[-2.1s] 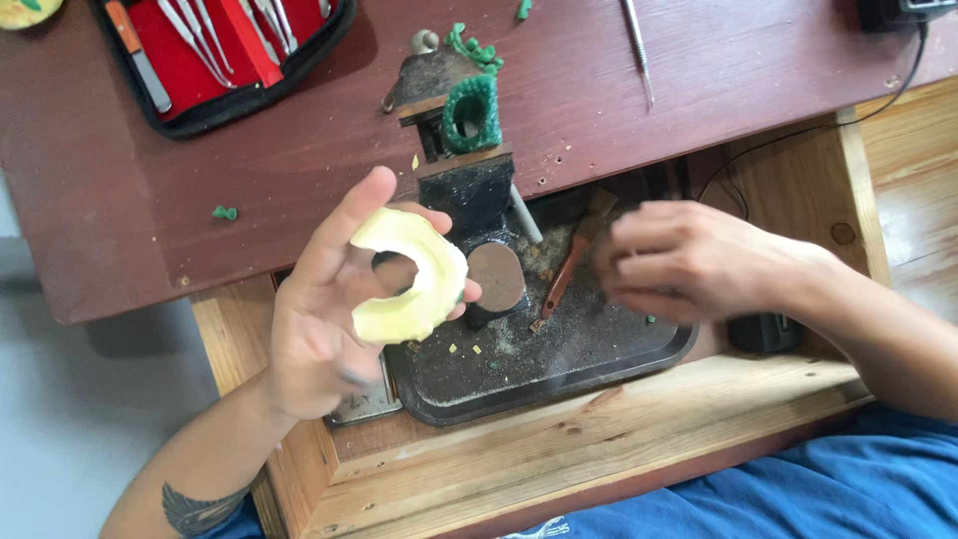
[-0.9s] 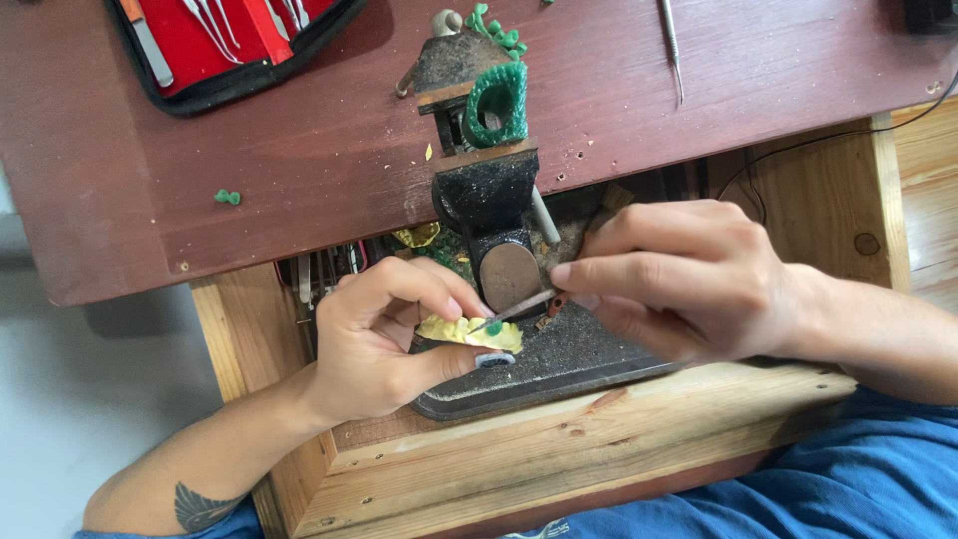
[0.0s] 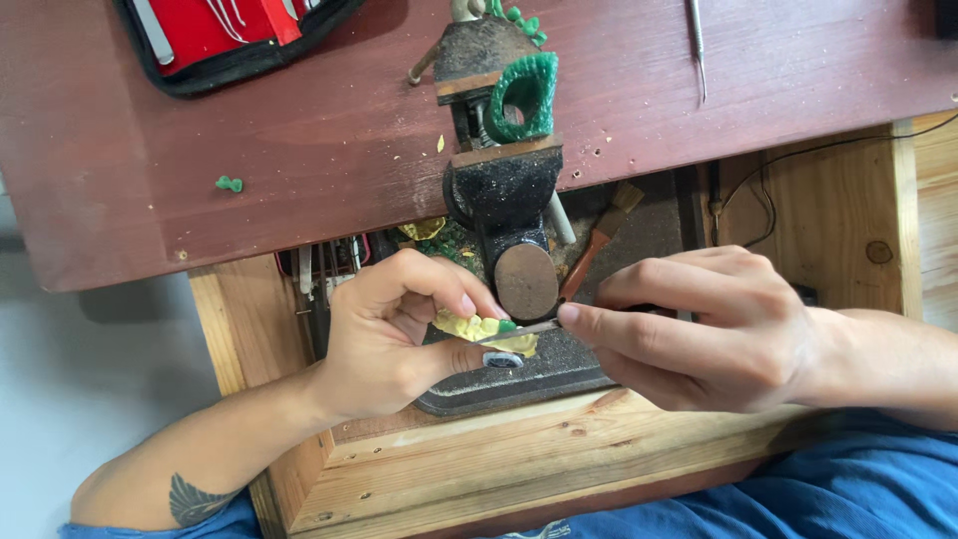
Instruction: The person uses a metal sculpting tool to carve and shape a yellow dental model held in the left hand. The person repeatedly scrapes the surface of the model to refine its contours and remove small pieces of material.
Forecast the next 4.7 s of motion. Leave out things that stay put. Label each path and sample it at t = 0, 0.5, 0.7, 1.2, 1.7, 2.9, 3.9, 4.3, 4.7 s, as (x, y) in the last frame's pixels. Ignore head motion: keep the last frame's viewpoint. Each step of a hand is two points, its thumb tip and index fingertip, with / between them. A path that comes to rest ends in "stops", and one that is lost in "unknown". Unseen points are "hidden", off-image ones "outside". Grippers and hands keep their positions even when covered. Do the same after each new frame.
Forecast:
yellow dental model with green wax tooth: (485, 331) (485, 331) (486, 329) (486, 332) (501, 327) (511, 330) stops
slim metal sculpting tool: (560, 322) (550, 321) (540, 320) (562, 317) (561, 300) (549, 290) (545, 289) (534, 296) (549, 286)
left hand: (497, 357)/(464, 312) (495, 351)/(464, 312) (494, 355)/(463, 310) (496, 352)/(466, 311) (494, 333)/(492, 292) (492, 327)/(504, 296) stops
right hand: (594, 339)/(570, 313) (589, 338)/(557, 314) (577, 333)/(546, 311) (601, 321)/(568, 310) (595, 305)/(568, 294) (603, 276)/(557, 273) (585, 264)/(552, 272) (575, 276)/(546, 278) (587, 267)/(558, 273)

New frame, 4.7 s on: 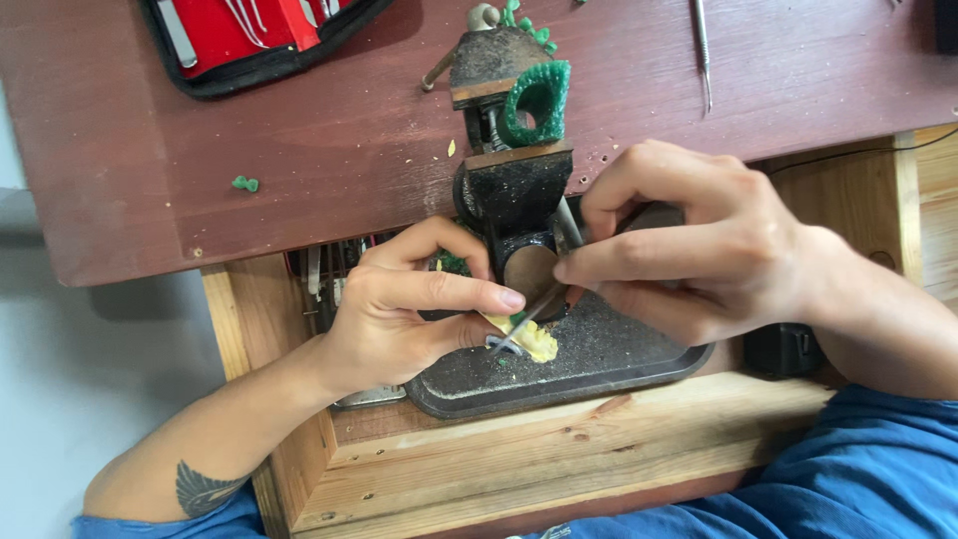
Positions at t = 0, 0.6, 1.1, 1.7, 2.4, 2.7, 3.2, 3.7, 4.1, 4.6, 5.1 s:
slim metal sculpting tool: (557, 287) (594, 276) (572, 319) (567, 320) (563, 319) (563, 319) (566, 325) (572, 334) (581, 339) (578, 332) (574, 322)
left hand: (498, 324)/(511, 296) (506, 337)/(513, 289) (506, 332)/(522, 299) (505, 329)/(523, 301) (504, 334)/(522, 299) (504, 332)/(520, 299) (509, 329)/(524, 299) (508, 326)/(525, 298) (509, 329)/(521, 298) (510, 328)/(523, 297) (516, 332)/(523, 299)
right hand: (594, 269)/(565, 275) (624, 279)/(609, 263) (612, 328)/(583, 307) (599, 327)/(580, 310) (605, 340)/(576, 311) (608, 335)/(575, 311) (593, 343)/(584, 319) (600, 351)/(603, 333) (609, 365)/(615, 347) (602, 345)/(594, 331) (598, 331)/(587, 318)

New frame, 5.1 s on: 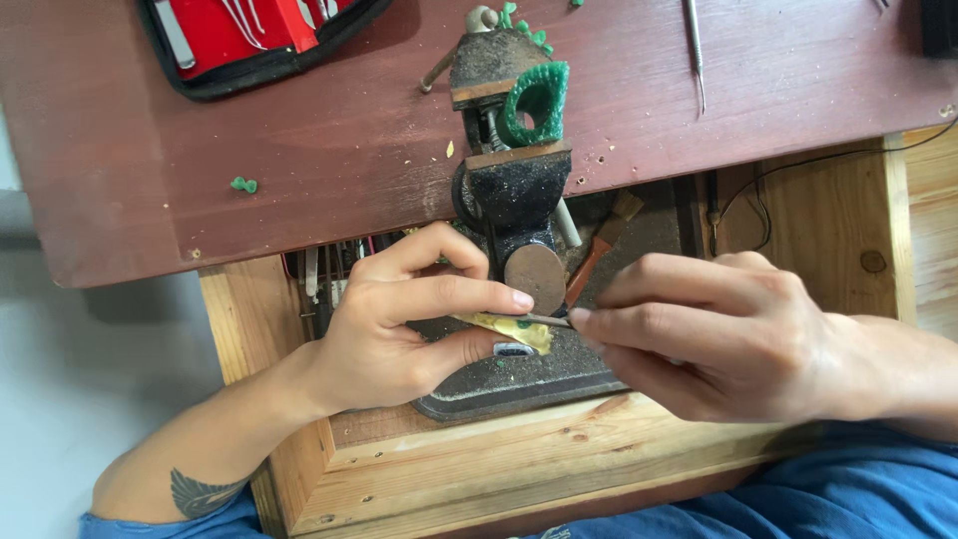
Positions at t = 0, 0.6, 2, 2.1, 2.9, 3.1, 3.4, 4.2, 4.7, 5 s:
slim metal sculpting tool: (570, 322) (580, 326) (580, 309) (563, 309) (569, 288) (562, 293) (559, 291) (572, 275) stops
right hand: (594, 330)/(583, 318) (607, 333)/(596, 328) (613, 316)/(594, 301) (605, 314)/(577, 294) (652, 296)/(574, 278) (608, 282)/(570, 279) (604, 283)/(567, 280) (616, 265)/(578, 263) stops

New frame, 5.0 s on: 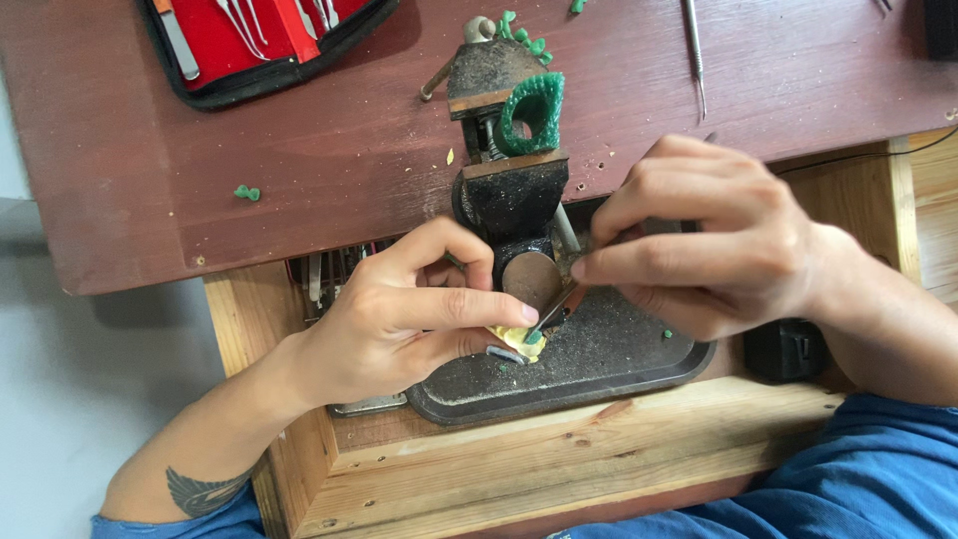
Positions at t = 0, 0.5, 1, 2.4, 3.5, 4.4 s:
right hand: (614, 273)/(578, 273) (616, 260)/(583, 261) (608, 258)/(574, 263) (622, 261)/(581, 272) (626, 267)/(586, 271) (639, 276)/(586, 268)

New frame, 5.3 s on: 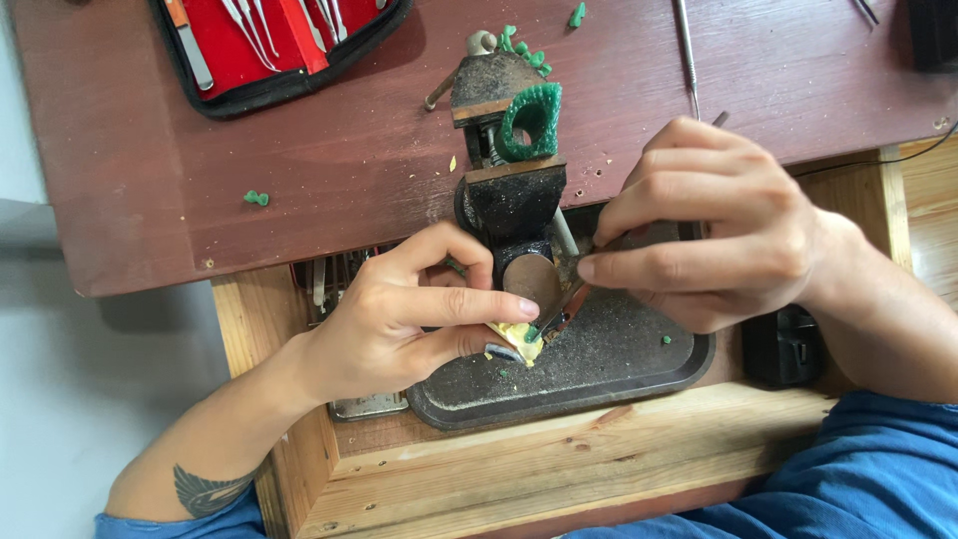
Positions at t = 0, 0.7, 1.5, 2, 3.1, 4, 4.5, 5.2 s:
slim metal sculpting tool: (579, 283) (569, 292) (584, 281) (589, 275) (545, 329) (551, 334) (555, 326) (565, 337)
right hand: (637, 272)/(582, 271) (624, 286)/(571, 279) (641, 271)/(591, 269) (644, 278)/(598, 270) (576, 358)/(558, 323) (577, 358)/(563, 332) (583, 352)/(569, 326) (591, 361)/(578, 332)

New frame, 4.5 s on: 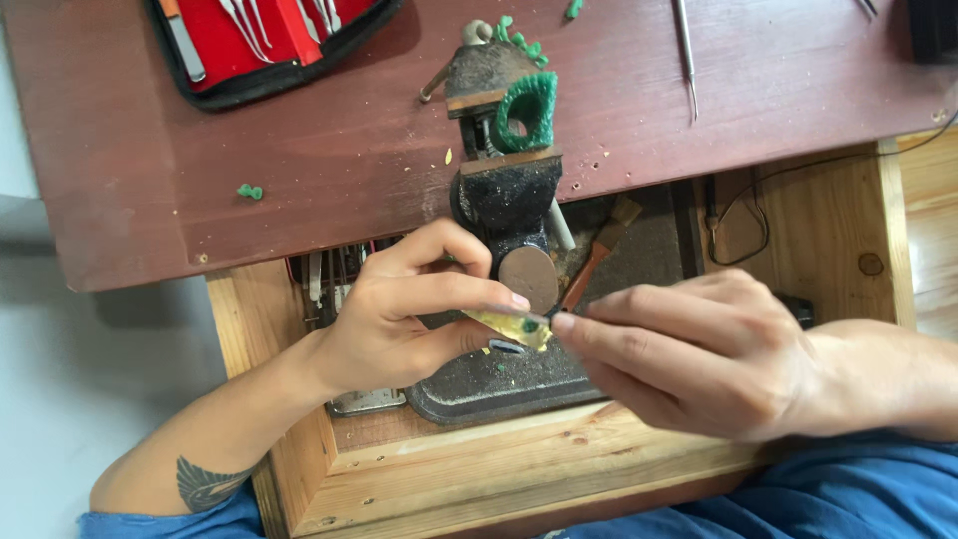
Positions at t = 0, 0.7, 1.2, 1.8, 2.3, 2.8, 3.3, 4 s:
slim metal sculpting tool: (551, 320) (560, 332) (563, 342) (565, 344) (567, 343) (567, 343) (562, 339) (554, 334)
right hand: (578, 347)/(564, 321) (586, 356)/(573, 326) (589, 366)/(583, 346) (593, 369)/(581, 344) (596, 364)/(592, 351) (596, 368)/(586, 349) (595, 375)/(573, 339) (580, 355)/(569, 330)

